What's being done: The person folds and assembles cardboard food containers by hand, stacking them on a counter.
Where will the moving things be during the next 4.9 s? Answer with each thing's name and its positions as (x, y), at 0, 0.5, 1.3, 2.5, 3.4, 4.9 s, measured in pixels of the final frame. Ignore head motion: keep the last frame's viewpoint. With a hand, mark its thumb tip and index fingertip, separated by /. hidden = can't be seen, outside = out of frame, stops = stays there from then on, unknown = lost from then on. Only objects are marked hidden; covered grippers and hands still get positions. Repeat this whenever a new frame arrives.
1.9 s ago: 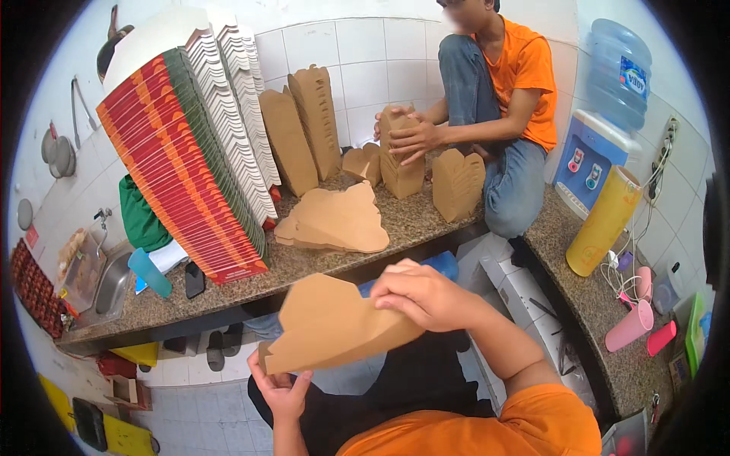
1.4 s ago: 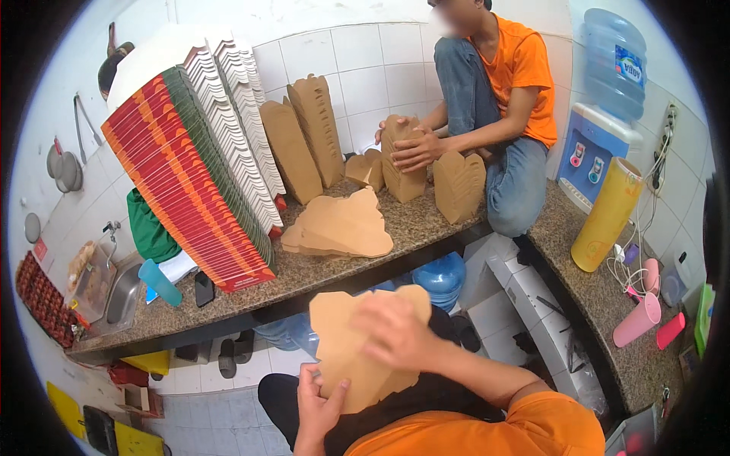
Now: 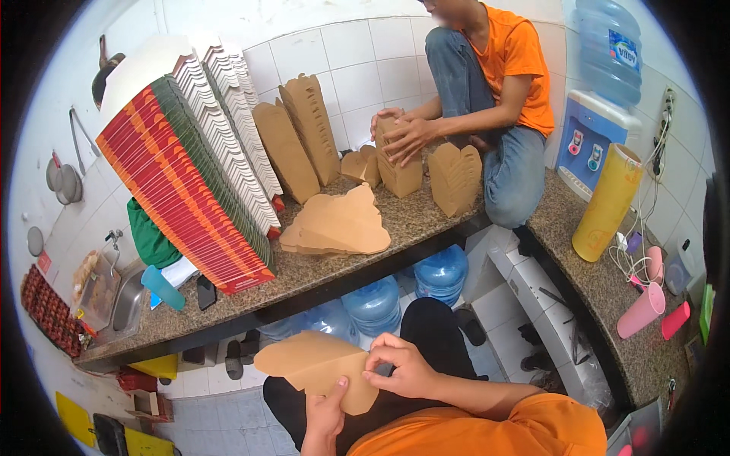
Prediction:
brown cardboard food container: (319, 367) (323, 377) (319, 377) (365, 414) (336, 402) (317, 348)
left hand: (346, 380)/(334, 361) (352, 388)/(349, 371) (354, 394)/(339, 371) (363, 430)/(368, 415) (308, 429)/(342, 407) (343, 389)/(326, 380)
right hand: (365, 376)/(369, 369) (373, 386)/(375, 386) (368, 390)/(388, 398) (383, 426)/(384, 421) (367, 395)/(379, 383) (359, 370)/(359, 369)

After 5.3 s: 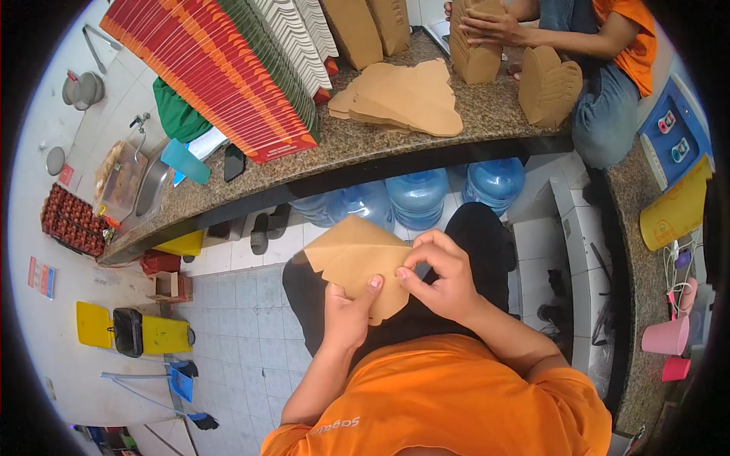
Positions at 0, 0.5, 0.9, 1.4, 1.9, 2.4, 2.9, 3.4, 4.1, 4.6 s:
brown cardboard food container: (359, 262) (366, 284) (369, 295) (384, 312) (390, 328) (416, 184) (500, 91) stops
brown cardboard food container: (406, 97) (406, 97) (406, 97) (406, 97) (406, 97) (406, 97) (406, 97) (401, 90) (397, 68) (402, 234)
left hand: (382, 280)/(368, 256) (398, 307)/(394, 280) (388, 317)/(389, 290) (382, 326)/(387, 302) (393, 361)/(401, 349) (369, 284)/(347, 260) (375, 283)/(361, 261) (396, 290)/(389, 273) (385, 288)/(374, 266) (364, 286)/(361, 265)
right hand: (401, 274)/(408, 262) (409, 296)/(407, 295) (395, 292)/(398, 273) (409, 307)/(400, 307) (418, 362)/(419, 340) (455, 222)/(461, 213) (447, 121)/(454, 106) (406, 119)/(410, 113) (427, 93)/(433, 92) (447, 207)/(449, 194)

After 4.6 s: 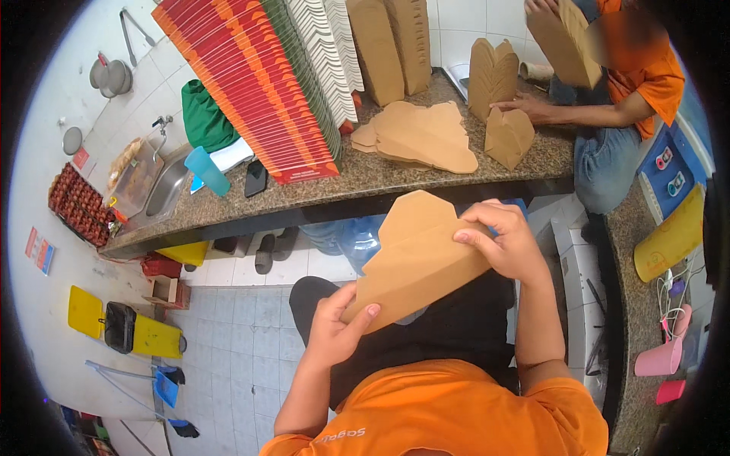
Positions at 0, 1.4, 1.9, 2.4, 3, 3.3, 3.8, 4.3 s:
brown cardboard food container: (417, 260) (373, 271) (405, 288) (383, 273) (374, 273) (378, 299) (375, 309) (362, 306)
left hand: (378, 306)/(377, 286) (357, 305)/(340, 282) (385, 314)/(374, 291) (386, 317)/(368, 298) (396, 305)/(392, 285) (409, 330)/(411, 309) (405, 335)/(403, 313) (398, 331)/(390, 314)
right hand: (459, 238)/(462, 227) (399, 224)/(392, 198) (399, 318)/(396, 308) (409, 308)/(408, 304) (421, 299)/(428, 292) (427, 326)/(433, 333) (427, 317)/(433, 342) (414, 334)/(423, 348)

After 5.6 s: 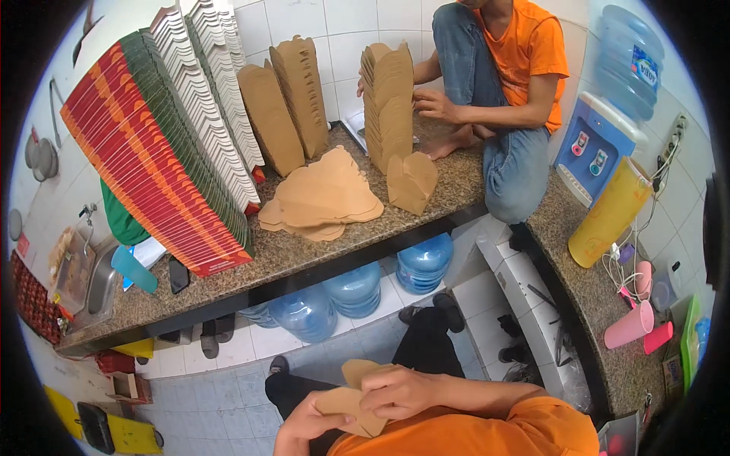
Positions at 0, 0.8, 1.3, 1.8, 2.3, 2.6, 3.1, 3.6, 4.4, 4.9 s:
brown cardboard food container: (356, 401) (370, 415) (356, 402) (356, 392) (351, 386) (356, 388) (339, 378) (322, 378) (328, 393) (322, 386)
left hand: (353, 419)/(360, 400) (371, 446)/(380, 423) (320, 444)/(337, 399) (356, 418)/(335, 390) (366, 408)/(350, 383) (359, 397)/(348, 380) (348, 392)/(343, 388) (339, 395)/(319, 371) (357, 404)/(346, 388) (349, 393)/(336, 381)
right hand: (374, 403)/(369, 402) (389, 437)/(414, 418) (368, 398)/(374, 374) (365, 386)/(359, 358) (360, 389)/(350, 363) (363, 400)/(357, 385) (359, 391)/(354, 384) (361, 393)/(362, 384) (355, 394)/(378, 409) (355, 400)/(369, 405)

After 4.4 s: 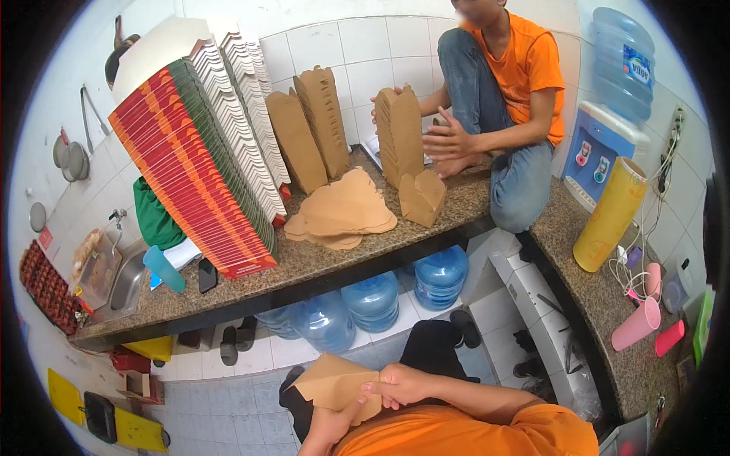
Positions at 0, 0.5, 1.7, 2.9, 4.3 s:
brown cardboard food container: (339, 386) (334, 380) (334, 352) (364, 390) (360, 371)
left hand: (365, 399)/(357, 384) (359, 388)/(348, 376) (337, 367)/(313, 352) (370, 413)/(373, 403) (378, 398)/(376, 383)
right hand: (364, 388)/(386, 406) (364, 394)/(378, 402) (372, 365)/(382, 362) (390, 404)/(387, 405) (390, 394)/(377, 344)

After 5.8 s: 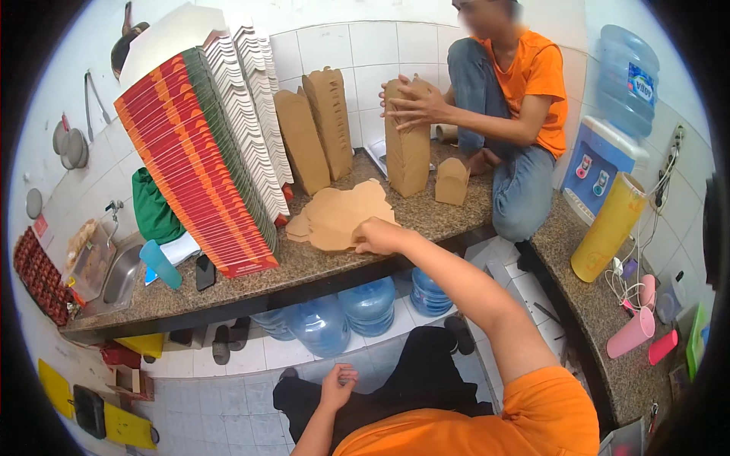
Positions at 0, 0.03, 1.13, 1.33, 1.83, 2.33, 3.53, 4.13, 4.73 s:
brown cardboard food container: (346, 214) (345, 212) (367, 378) (353, 370) (322, 349) (321, 367) (342, 378) (326, 372) (370, 410)
left hand: (354, 379)/(351, 367) (354, 378)/(351, 367) (347, 391)/(334, 372) (343, 384)/(331, 369) (331, 386)/(317, 361) (341, 379)/(339, 364) (378, 398)/(374, 382) (358, 383)/(347, 369) (372, 425)/(375, 401)
right hand: (357, 246)/(358, 242) (358, 245)/(360, 241) (354, 379)/(346, 363) (359, 379)/(357, 373) (366, 378)/(365, 370) (365, 377)/(372, 368) (392, 389)/(406, 407) (381, 385)/(391, 393) (383, 394)/(376, 385)

